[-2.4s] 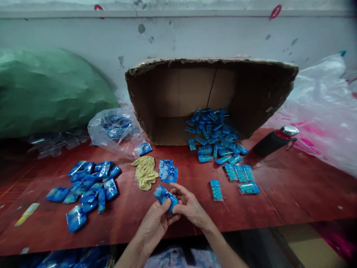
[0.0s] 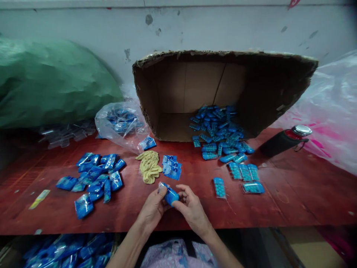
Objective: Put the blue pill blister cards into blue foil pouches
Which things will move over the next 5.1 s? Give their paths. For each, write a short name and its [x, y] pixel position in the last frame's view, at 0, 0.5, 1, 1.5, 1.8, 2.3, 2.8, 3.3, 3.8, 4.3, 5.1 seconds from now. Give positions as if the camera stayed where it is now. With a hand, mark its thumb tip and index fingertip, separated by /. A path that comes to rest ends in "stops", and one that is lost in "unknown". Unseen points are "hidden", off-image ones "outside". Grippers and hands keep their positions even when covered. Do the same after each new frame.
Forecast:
filled blue foil pouch: [168, 194] [169, 197] [171, 199] [173, 198] [172, 198] [172, 198] [170, 196] [105, 171] stops
blue foil pouch: hidden hidden hidden hidden hidden hidden hidden hidden hidden [169, 171] [168, 182]
left hand: [167, 186]/[170, 188] [169, 195]/[174, 188] [173, 193]/[178, 191] [175, 193]/[180, 191] [176, 197]/[180, 191] [177, 197]/[181, 193] [174, 195]/[177, 192] [124, 173]/[130, 169] [157, 176]/[155, 168] [169, 182]/[166, 179] [167, 178]/[167, 179]
right hand: [174, 202]/[175, 188] [176, 211]/[179, 180] [176, 212]/[177, 182] [178, 211]/[177, 182] [180, 210]/[178, 183] [177, 209]/[174, 187] [182, 196]/[173, 189] [158, 176]/[159, 173] [161, 175]/[159, 170] [176, 178]/[171, 175] [172, 179]/[172, 185]

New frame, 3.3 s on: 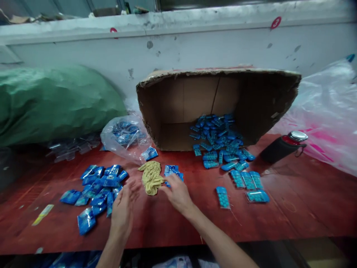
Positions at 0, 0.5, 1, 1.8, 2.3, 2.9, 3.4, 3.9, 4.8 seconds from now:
blue foil pouch: hidden hidden [172, 181] [171, 192] [172, 195] [171, 198] [169, 200] [167, 200] [166, 198]
blue pill pack: [223, 197] [223, 197] [223, 197] [223, 197] [223, 197] [215, 195] [194, 194] [191, 189] [182, 198]
left hand: [128, 185]/[133, 180] [159, 187]/[157, 178] [172, 192]/[168, 189] [169, 189]/[169, 190] [170, 192]/[171, 194] [167, 194]/[167, 203] [164, 197]/[165, 205] [162, 197]/[163, 205] [160, 198]/[163, 203]
right hand: [160, 186]/[161, 183] [164, 185]/[161, 180] [178, 188]/[174, 185] [174, 189]/[175, 196] [175, 191]/[175, 197] [215, 197]/[214, 188] [195, 196]/[192, 184] [192, 183]/[191, 182] [187, 196]/[192, 190]

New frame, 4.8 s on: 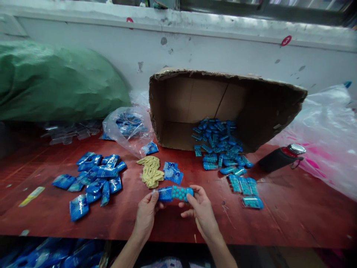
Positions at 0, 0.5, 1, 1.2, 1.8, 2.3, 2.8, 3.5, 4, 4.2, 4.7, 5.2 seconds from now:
blue foil pouch: [164, 194] [163, 195] [162, 194] [162, 194] [162, 192] [162, 192] [165, 191] [160, 191] [178, 192] [179, 192] [170, 194] [173, 200]
blue pill pack: [182, 194] [179, 196] [179, 198] [178, 198] [179, 196] [179, 198] [178, 198] [172, 202] [183, 199] [184, 199] [175, 201] [176, 205]
left hand: [159, 192]/[161, 198] [157, 190]/[159, 195] [156, 190]/[158, 192] [155, 189]/[157, 191] [157, 188]/[158, 189] [158, 188]/[158, 189] [161, 189]/[161, 188] [167, 190]/[168, 190] [158, 182]/[153, 171] [153, 174]/[154, 169] [172, 190]/[172, 191] [174, 200]/[179, 195]
right hand: [188, 192]/[191, 188] [183, 199]/[188, 192] [183, 200]/[187, 195] [182, 202]/[187, 196] [183, 200]/[187, 195] [184, 199]/[187, 194] [180, 201]/[185, 198] [175, 206]/[178, 204] [187, 199]/[188, 195] [188, 199]/[188, 195] [179, 209]/[179, 201] [177, 216]/[184, 186]

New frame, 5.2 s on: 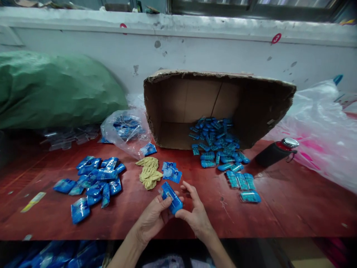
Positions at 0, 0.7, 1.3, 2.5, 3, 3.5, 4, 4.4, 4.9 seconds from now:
blue foil pouch: [172, 198] [174, 199] [174, 202] [164, 203] hidden hidden hidden hidden hidden
blue pill pack: [174, 202] [176, 203] [176, 204] [165, 204] hidden hidden hidden hidden hidden
blue pill pack: [195, 150] [195, 150] [195, 150] [195, 150] [197, 149] [193, 156] [192, 157] [192, 157] [193, 153]
left hand: [172, 197]/[177, 192] [173, 198]/[180, 194] [177, 201]/[182, 199] [168, 202]/[168, 201] unknown
right hand: [176, 213]/[182, 184] [179, 211]/[182, 185] [178, 214]/[180, 189] [171, 214]/[170, 196] [198, 155]/[198, 147] [197, 161]/[196, 158] [194, 139]/[191, 137] [196, 140]/[194, 141] [203, 172]/[199, 172]

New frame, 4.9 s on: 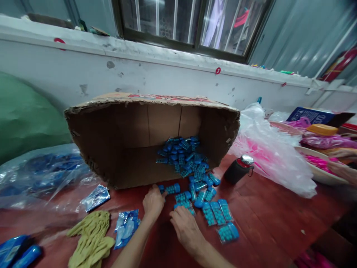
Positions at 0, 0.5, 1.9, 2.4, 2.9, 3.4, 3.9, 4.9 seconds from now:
blue pill pack: [161, 190] [161, 198] [153, 256] outside outside outside outside outside
blue plastic cap: hidden [163, 195] [153, 240] [149, 247] [146, 260] [146, 256] [148, 256] [161, 225]
blue pill pack: [187, 211] [181, 218] [187, 218] stops
left hand: [165, 191]/[158, 189] [164, 201]/[162, 192] [156, 245]/[152, 248] [147, 247]/[146, 252] [143, 254]/[142, 261] [139, 248]/[146, 263] outside [122, 254]/[125, 244]
right hand: [174, 218]/[169, 219] [181, 198]/[182, 199] [157, 234]/[156, 245] [153, 244]/[150, 244] [148, 251]/[142, 254] [146, 264]/[139, 247] [146, 258]/[149, 263] [165, 224]/[164, 224]

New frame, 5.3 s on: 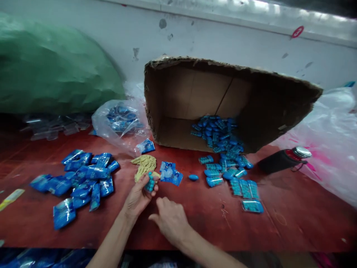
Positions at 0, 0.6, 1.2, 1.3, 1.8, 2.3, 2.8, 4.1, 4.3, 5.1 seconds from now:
blue pill pack: [150, 183] [159, 195] [165, 188] [165, 186] [167, 189] [168, 190] [173, 190] [172, 200] [173, 201] [170, 204]
blue plastic cap: [193, 177] [193, 177] [193, 177] [193, 177] [193, 177] [191, 178] [180, 183] [172, 188] [174, 189] [175, 196]
left hand: [150, 177]/[151, 172] [159, 190]/[159, 186] [164, 184]/[164, 181] [165, 184]/[164, 180] [168, 186]/[167, 182] [167, 186]/[166, 182] [173, 189]/[172, 185] [174, 194]/[172, 180] [176, 193]/[174, 180] [171, 203]/[172, 184]
right hand: [157, 209]/[160, 204] [161, 175]/[163, 182] [174, 172]/[169, 167] [170, 178]/[164, 167] [171, 181]/[165, 173] [192, 178]/[188, 172] [182, 183]/[177, 176] [171, 211]/[170, 180] [171, 211]/[173, 179] [176, 196]/[170, 188]

